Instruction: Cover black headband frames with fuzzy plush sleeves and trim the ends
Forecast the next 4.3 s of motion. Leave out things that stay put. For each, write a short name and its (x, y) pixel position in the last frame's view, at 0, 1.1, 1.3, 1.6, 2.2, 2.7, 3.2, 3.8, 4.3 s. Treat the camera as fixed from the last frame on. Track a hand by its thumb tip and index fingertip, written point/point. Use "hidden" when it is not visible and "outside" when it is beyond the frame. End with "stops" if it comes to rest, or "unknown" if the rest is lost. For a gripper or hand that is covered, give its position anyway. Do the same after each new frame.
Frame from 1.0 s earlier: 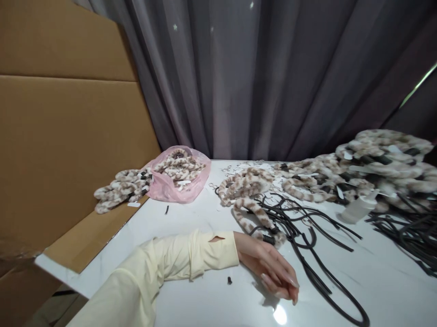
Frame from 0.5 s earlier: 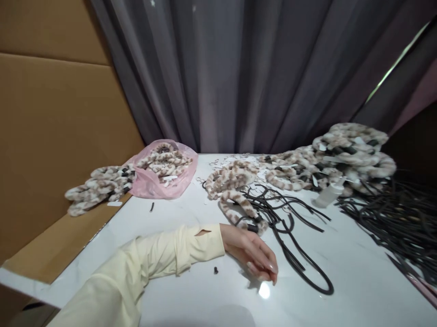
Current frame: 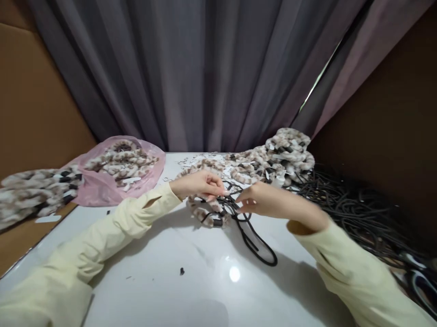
left hand: (229, 197)/(221, 201) (224, 222)/(173, 233) (225, 235)/(171, 249) (218, 228)/(175, 248) (218, 231)/(160, 251) (214, 232)/(163, 249) (217, 235)/(164, 248) (215, 236)/(163, 250) (215, 234)/(165, 244)
right hand: (236, 208)/(241, 212) (215, 232)/(215, 231) (222, 227)/(213, 229) (230, 220)/(211, 224) (232, 224)/(211, 224) (224, 230)/(210, 223) (215, 235)/(212, 227) (226, 231)/(211, 226) (214, 234)/(210, 223)

